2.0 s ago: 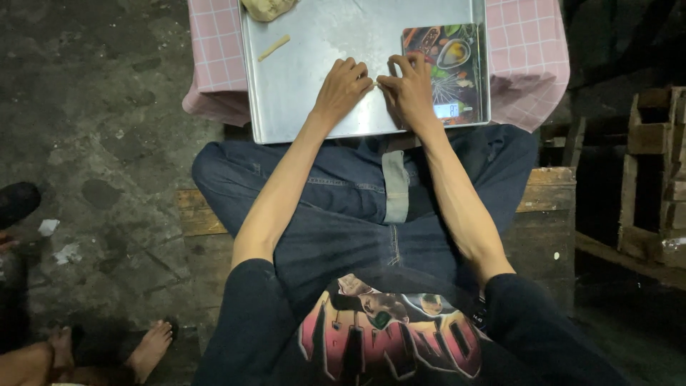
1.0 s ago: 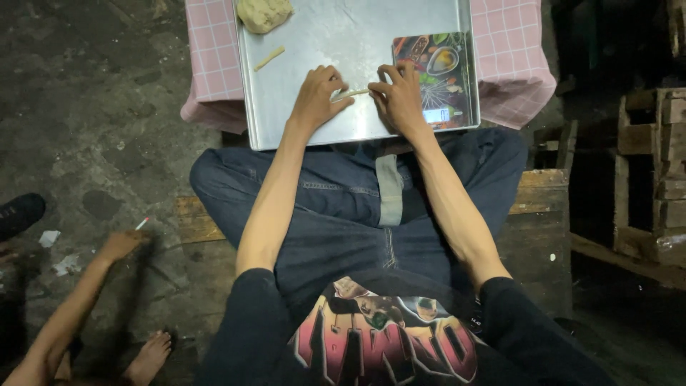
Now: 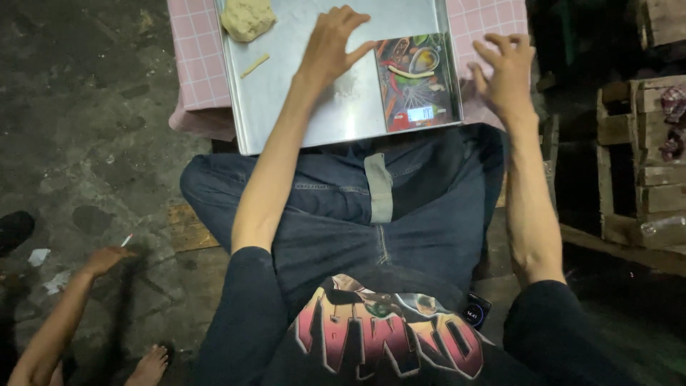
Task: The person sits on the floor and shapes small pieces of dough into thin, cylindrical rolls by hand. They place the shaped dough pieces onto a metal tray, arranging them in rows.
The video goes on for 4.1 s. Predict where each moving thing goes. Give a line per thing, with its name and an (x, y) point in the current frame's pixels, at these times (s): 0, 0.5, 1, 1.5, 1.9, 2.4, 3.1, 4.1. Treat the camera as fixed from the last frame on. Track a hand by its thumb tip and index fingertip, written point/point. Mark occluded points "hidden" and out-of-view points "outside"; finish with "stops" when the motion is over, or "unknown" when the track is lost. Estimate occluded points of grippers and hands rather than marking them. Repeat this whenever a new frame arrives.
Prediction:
thin dough strip: (411, 75) (411, 75) (406, 66) (398, 61) (334, 54) (337, 49) (340, 62) (343, 68)
left hand: (377, 41)/(369, 18) (368, 36)/outside (384, 72)/(392, 54) (383, 65)/(382, 61) (320, 54)/(316, 46) (322, 42)/(320, 33) (336, 54)/(335, 50) (343, 64)/(343, 56)
right hand: (472, 63)/(473, 42) (480, 59)/(483, 34) (422, 74)/(420, 68) (413, 67)/(413, 64) (348, 52)/(348, 43) (355, 49)/(352, 43) (344, 54)/(344, 49) (342, 57)/(343, 61)

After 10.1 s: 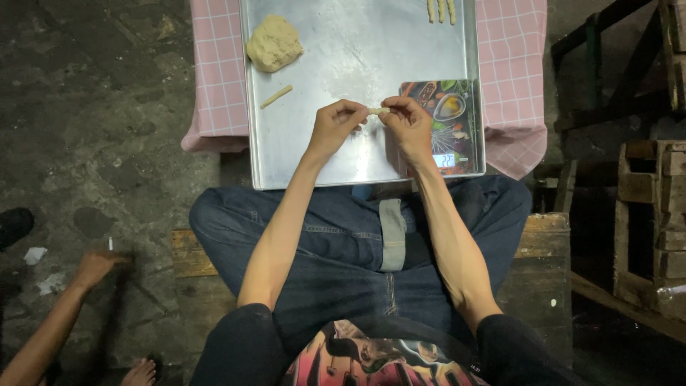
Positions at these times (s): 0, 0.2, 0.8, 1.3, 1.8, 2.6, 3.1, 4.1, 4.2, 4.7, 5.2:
thin dough strip: (375, 110) (374, 110) (368, 111) (367, 114) (368, 115) (365, 117) (402, 43) hidden hidden hidden hidden
left hand: (365, 111)/(366, 108) (364, 109)/(366, 103) (373, 117)/(372, 104) (373, 118)/(374, 105) (375, 120)/(377, 111) (369, 122)/(369, 117) (393, 35)/(396, 36) (387, 22)/(384, 31) (394, 25)/(387, 33) (390, 17)/(385, 24) outside/(395, 13)
right hand: (380, 113)/(386, 101) (379, 112)/(386, 102) (381, 108)/(386, 99) (378, 108)/(380, 104) (383, 106)/(381, 105) (423, 90)/(411, 97) (430, 88)/(416, 94) (436, 81)/(418, 89) (434, 83)/(417, 88) (434, 82)/(416, 92) (430, 87)/(414, 97)

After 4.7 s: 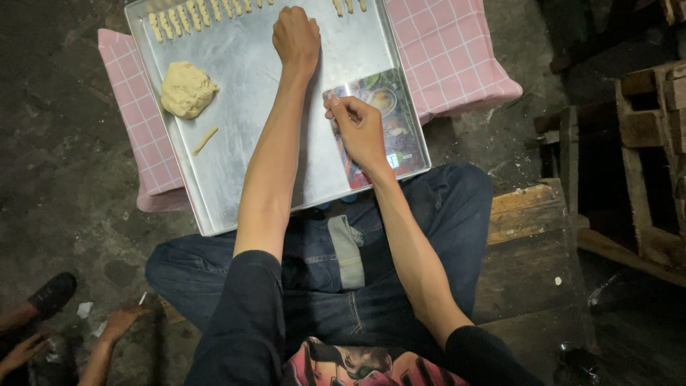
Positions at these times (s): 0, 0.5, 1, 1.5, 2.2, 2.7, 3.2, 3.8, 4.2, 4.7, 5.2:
short dough stick: (205, 140) (205, 140) (205, 140) (205, 140) (205, 140) (205, 140) (216, 135) (299, 153) (333, 116) (344, 110) (344, 101)
left hand: (309, 20)/(305, 29) outside/(305, 17) (315, 2)/(314, 21) (309, 13)/(306, 16) (309, 18)/(304, 36) (207, 138)/(190, 124) (220, 135)/(219, 131) (299, 157)/(295, 142) (288, 146)/(287, 137) (280, 139)/(274, 124) (282, 137)/(275, 123)
right hand: (333, 98)/(323, 109) (331, 104)/(323, 115) (331, 105)/(322, 117) (330, 103)/(321, 120) (330, 102)/(323, 116) (312, 119)/(307, 120) (299, 150)/(295, 146) (300, 158)/(300, 147) (336, 120)/(337, 111) (420, 84)/(422, 71) (347, 106)/(356, 98)

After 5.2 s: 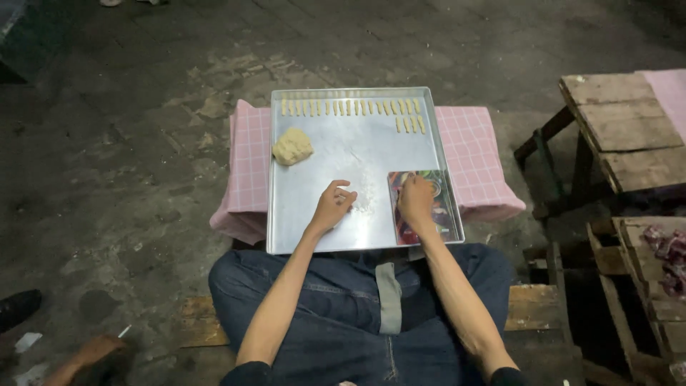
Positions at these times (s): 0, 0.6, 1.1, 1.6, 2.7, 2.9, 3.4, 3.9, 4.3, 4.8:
short dough stick: (404, 181) (349, 204) (360, 204) (356, 205) (349, 198) (348, 211) (349, 208) (349, 204) (352, 187) (347, 203)
left hand: (356, 193)/(349, 184) (346, 183)/(343, 178) (359, 207)/(360, 201) (359, 206)/(359, 201) (343, 192)/(343, 189) (344, 190)/(344, 187) (349, 191)/(348, 182) (346, 186)/(344, 184) stops
right hand: (401, 188)/(408, 184) (344, 219)/(356, 201) (362, 218)/(363, 204) (357, 213)/(360, 203) (344, 207)/(362, 185) (347, 225)/(359, 206) (353, 182)/(366, 156) (341, 222)/(354, 201) (341, 188)/(357, 169) (338, 221)/(352, 202)

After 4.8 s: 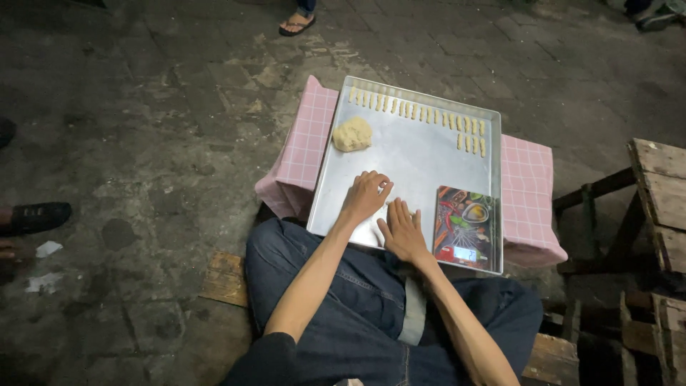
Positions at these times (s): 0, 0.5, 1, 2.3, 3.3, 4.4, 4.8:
short dough stick: (390, 204) (395, 187) (396, 197) (396, 200) (394, 197) (394, 210) (397, 205)
right hand: (376, 220)/(391, 204) (384, 186)/(402, 171) (384, 214)/(401, 195) (386, 203)/(405, 190) (386, 198)/(407, 184) (389, 222)/(406, 208) (392, 209)/(410, 194)

